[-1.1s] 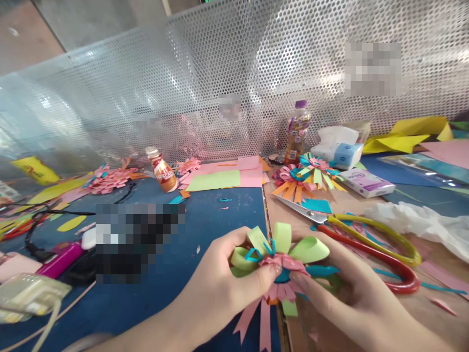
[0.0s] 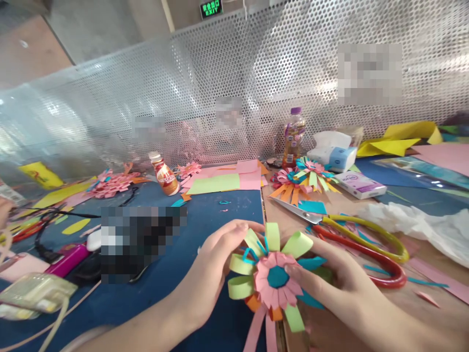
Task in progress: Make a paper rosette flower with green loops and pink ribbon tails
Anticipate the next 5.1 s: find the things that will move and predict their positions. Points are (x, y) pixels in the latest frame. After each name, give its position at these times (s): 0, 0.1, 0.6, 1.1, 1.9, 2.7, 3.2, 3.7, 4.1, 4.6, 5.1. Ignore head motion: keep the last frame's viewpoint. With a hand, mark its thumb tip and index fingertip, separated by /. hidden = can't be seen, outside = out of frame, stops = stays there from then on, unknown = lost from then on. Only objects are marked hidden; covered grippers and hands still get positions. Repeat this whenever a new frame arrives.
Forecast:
pink paper rosette with green loops and ribbon tails: (278, 277) (280, 281) (280, 277) (280, 261) (276, 273) stops
small thin blue paper strip: (224, 203) (224, 203) (224, 203) (226, 199) (284, 255) (283, 244) (283, 250) (287, 249) stops
left hand: (245, 223)/(264, 233) (243, 222)/(266, 236) (219, 202)/(222, 198) (225, 202)/(226, 204) (271, 254)/(274, 258) (273, 242)/(269, 250) (275, 242)/(273, 257) (272, 242)/(274, 259) (272, 242)/(273, 259) (272, 239)/(274, 252) (272, 240)/(267, 247)
right hand: (280, 274)/(268, 253) (283, 273)/(270, 251) (287, 248)/(264, 240) (290, 234)/(272, 236) (287, 259)/(279, 251) (287, 240)/(291, 257) (285, 244)/(288, 262) (285, 243)/(288, 260) (285, 245)/(287, 260) stops

